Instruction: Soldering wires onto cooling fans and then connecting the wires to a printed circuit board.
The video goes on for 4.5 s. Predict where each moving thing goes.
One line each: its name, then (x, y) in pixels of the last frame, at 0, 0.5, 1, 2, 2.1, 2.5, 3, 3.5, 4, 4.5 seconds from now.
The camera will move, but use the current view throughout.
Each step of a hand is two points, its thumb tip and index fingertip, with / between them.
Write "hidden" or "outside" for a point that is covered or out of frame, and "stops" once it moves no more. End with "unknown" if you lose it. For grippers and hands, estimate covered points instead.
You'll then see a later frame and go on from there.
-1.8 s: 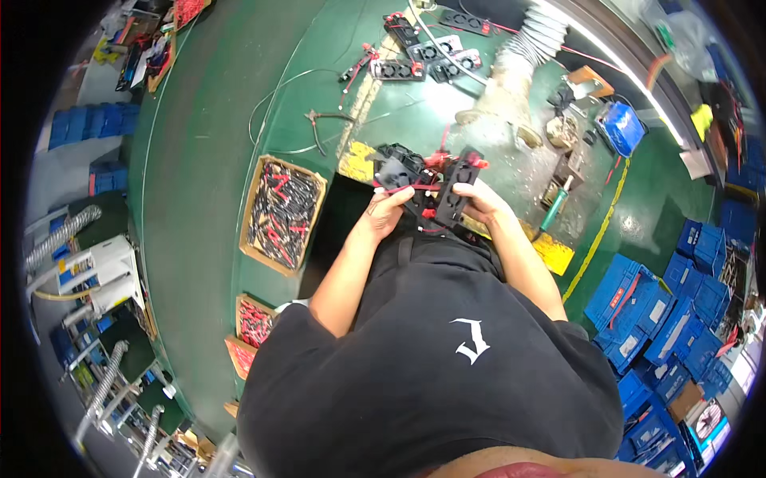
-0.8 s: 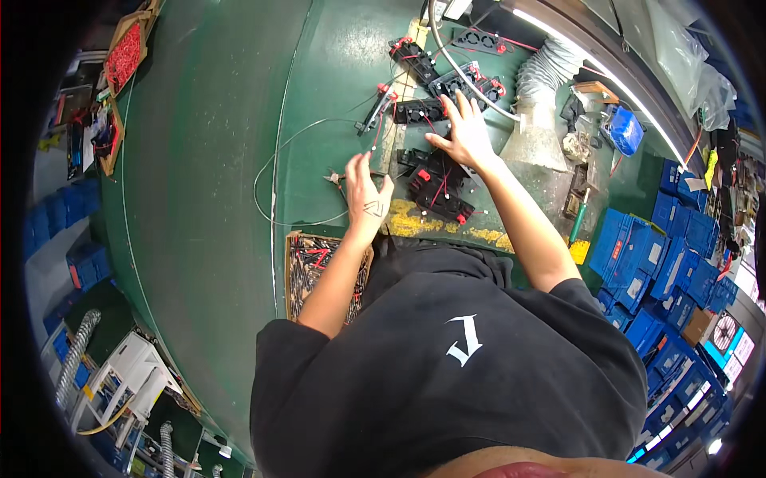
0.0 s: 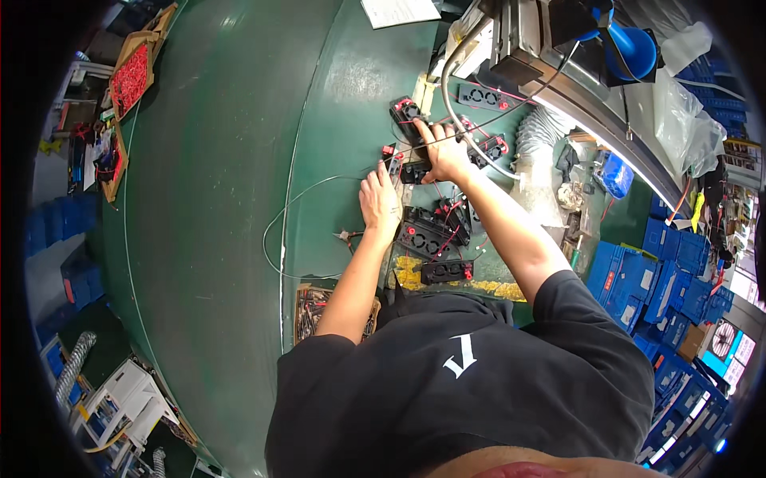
bunch of black dual-fan modules: (390, 161) (380, 186) (386, 182) (387, 172) (386, 174) (387, 175) (382, 181) (371, 207) (375, 224) (369, 249)
black dual-fan module with red wires: (458, 131) (441, 140) (421, 165) (421, 165) (421, 165) (421, 165) (422, 165) (425, 159) (419, 210) (479, 184)
gray-backed dual-fan module: (415, 172) (413, 176) hidden hidden (474, 205) stops
left hand: (393, 191)/(378, 161) (382, 200)/(384, 193) (395, 196)/(388, 178) (391, 188)/(385, 186) (390, 187)/(386, 185) (392, 180)/(386, 176) (395, 194)/(377, 176) (365, 217)/(363, 198) (365, 233)/(377, 211) (355, 261)/(370, 233)
right hand: (426, 181)/(419, 118) (429, 186)/(418, 151) (451, 179)/(459, 146) (434, 189)/(429, 183) (419, 206)/(418, 201) (400, 228)/(398, 219) (439, 169)/(445, 161) (415, 166)/(428, 162) (416, 226)/(413, 208) (474, 182)/(468, 174)

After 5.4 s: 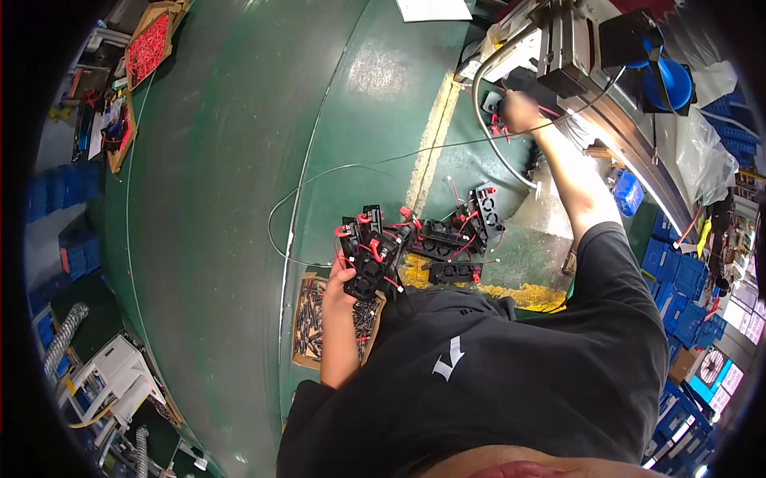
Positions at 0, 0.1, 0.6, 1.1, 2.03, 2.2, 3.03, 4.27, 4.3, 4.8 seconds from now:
black dual-fan module with red wires: (493, 104) (493, 104) (526, 145) (585, 274) (613, 398) (611, 396) (513, 287) (576, 403) (576, 403) (588, 399)
bunch of black dual-fan modules: (370, 251) (372, 250) (378, 259) (413, 269) (538, 340) (530, 344) (427, 292) (582, 378) (584, 377) (603, 364)
black dual-fan module with red wires: (503, 122) (504, 127) (530, 159) (598, 277) (622, 406) (622, 402) (523, 262) (586, 375) (586, 375) hidden
black dual-fan module with red wires: (455, 272) (455, 272) (455, 272) (463, 272) (548, 327) (547, 326) hidden (572, 371) (573, 372) (580, 370)
left hand: (353, 269)/(361, 239) (353, 268)/(361, 239) (363, 277)/(374, 244) (394, 285)/(415, 251) (529, 347)/(550, 323) (519, 350)/(546, 323) (405, 306)/(425, 271) (585, 376)/(588, 372) (587, 376)/(590, 372) (612, 363)/(603, 358)
right hand: (514, 129)/(503, 117) (513, 130)/(501, 121) (531, 148)/(532, 140) (554, 273)/(564, 264) (594, 384)/(598, 391) (590, 382)/(595, 388) (514, 283)/(512, 269) (573, 398)/(576, 384) (572, 397)/(575, 384) (579, 401)/(587, 389)

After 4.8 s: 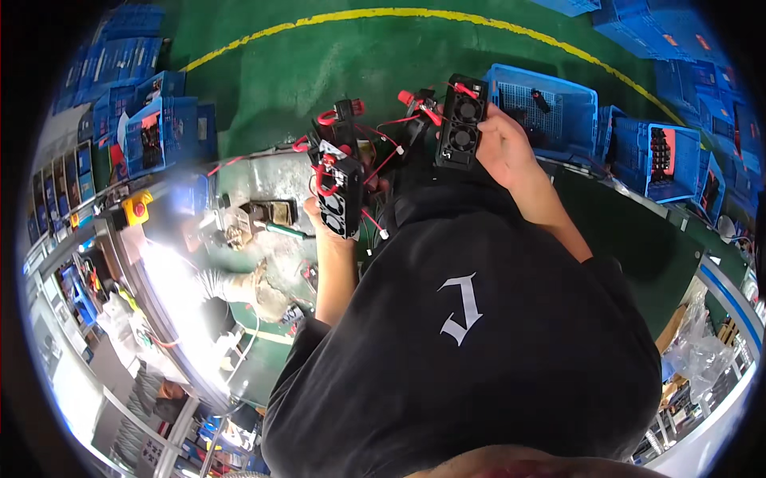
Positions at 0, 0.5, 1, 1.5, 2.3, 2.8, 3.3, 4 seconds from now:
black dual-fan module with red wires: (462, 122) (439, 68) outside (576, 12) (576, 44) (534, 85) (534, 113) hidden
bunch of black dual-fan modules: (337, 176) (344, 87) outside outside outside outside outside (640, 38)
black dual-fan module with red wires: (418, 125) (412, 59) outside outside outside outside (583, 19) (595, 56)
left hand: (305, 203)/(342, 146) (291, 113)/(355, 69) outside outside outside outside outside (627, 15)/(608, 43)
right hand: (482, 125)/(455, 95) (454, 60)/(440, 48) outside (588, 19)/(578, 14) (570, 52)/(573, 61) (537, 96)/(536, 96) (527, 131)/(526, 134) (597, 61)/(604, 71)

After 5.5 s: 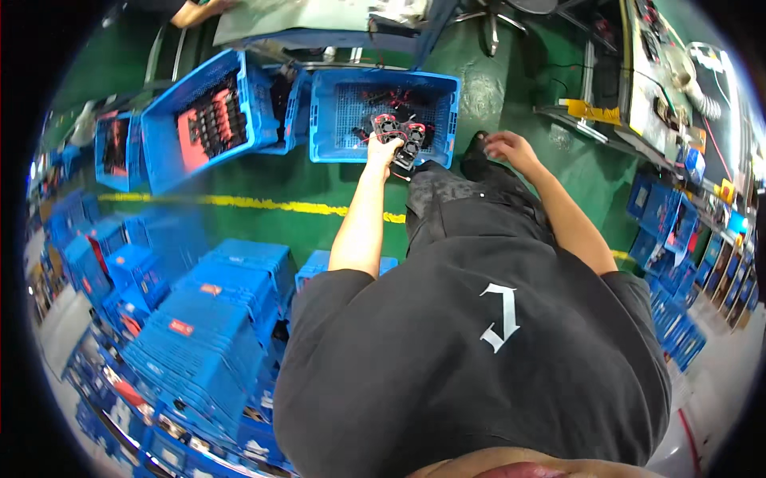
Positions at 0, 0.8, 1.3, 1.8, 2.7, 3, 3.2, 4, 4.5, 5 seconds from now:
bunch of black dual-fan modules: (399, 139) (375, 128) (422, 119) hidden hidden hidden hidden hidden hidden hidden
left hand: (405, 142)/(395, 128) (352, 131)/(349, 131) (456, 170)/(459, 175) (490, 29)/(490, 33) outside outside outside (631, 1)/(658, 18) (628, 4)/(656, 22) (639, 12)/(652, 19)
right hand: (494, 143)/(488, 139) (580, 214)/(575, 209) (583, 193)/(581, 192) (592, 164)/(582, 165) (550, 137)/(542, 139) (572, 108)/(563, 110) (569, 98)/(560, 94) (654, 16)/(659, 19) (647, 30)/(659, 32) (648, 33)/(656, 33)

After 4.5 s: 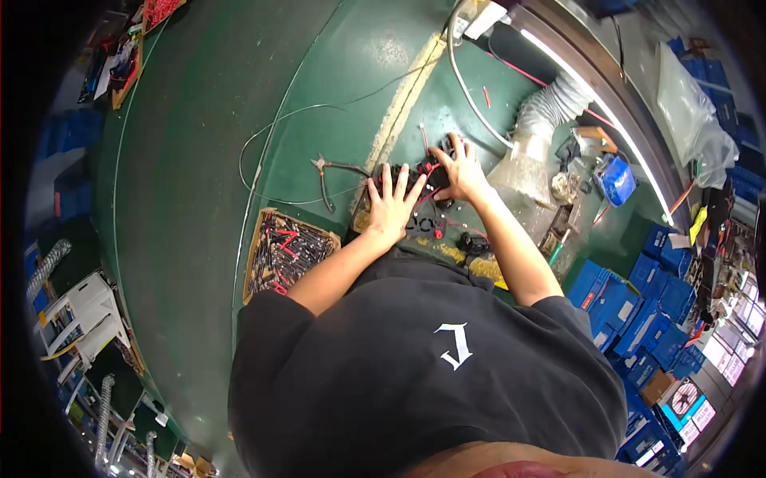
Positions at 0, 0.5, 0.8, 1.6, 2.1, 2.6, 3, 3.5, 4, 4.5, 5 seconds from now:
gray-backed dual-fan module: (424, 225) (424, 225) (424, 225) (424, 225) (424, 225) (424, 225) (387, 186) (425, 95) (425, 108) stops
gray-backed dual-fan module: (452, 153) (452, 165) (451, 142) (488, 95) stops
black dual-fan module with red wires: (393, 185) (399, 173) (402, 159) (421, 90) stops
black dual-fan module with red wires: (436, 179) (436, 189) (437, 168) (431, 164) (439, 163) (461, 98) (464, 107) stops
left hand: (404, 230)/(423, 173) (406, 195)/(413, 164) (415, 168)/(414, 165) (431, 100)/(436, 82) (359, 213)/(362, 204) (318, 265)/(319, 258) (321, 243)/(321, 235) (320, 246)/(318, 239) (334, 280)/(330, 284) (312, 301)/(299, 300) (278, 295)/(266, 291)
right hand: (442, 198)/(432, 146) (448, 201)/(439, 163) (445, 174)/(442, 137) (422, 182)/(431, 146) (425, 189)/(410, 172) (453, 108)/(452, 95) (406, 204)/(387, 168) (438, 115)/(434, 105) (446, 223)/(433, 209) (442, 281)/(437, 279) (411, 272)/(410, 272)

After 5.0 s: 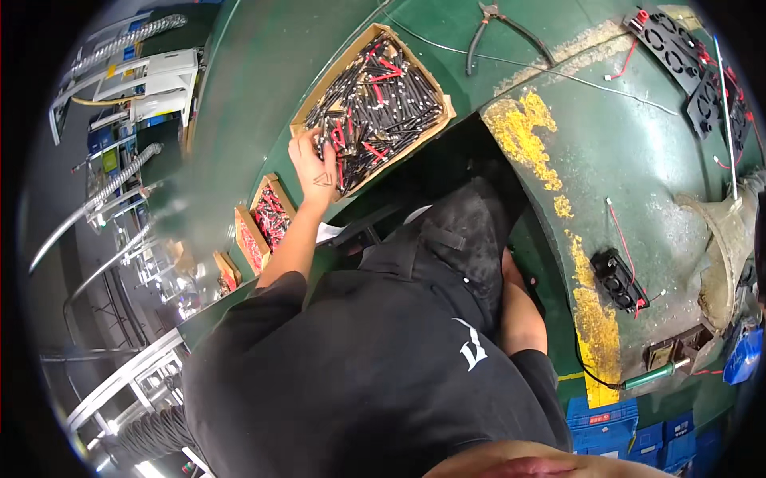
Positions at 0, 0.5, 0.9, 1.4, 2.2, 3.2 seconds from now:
left hand: (327, 146)/(316, 132) (306, 120)/(301, 112) (342, 125)/(332, 121) (328, 115)/(322, 108) (324, 137)/(314, 135) (328, 128)/(322, 116)
right hand: (497, 244)/(496, 243) (533, 239)/(537, 230) (538, 229)/(539, 221) (535, 223)/(535, 223) (525, 241)/(538, 230) (547, 250)/(551, 242)

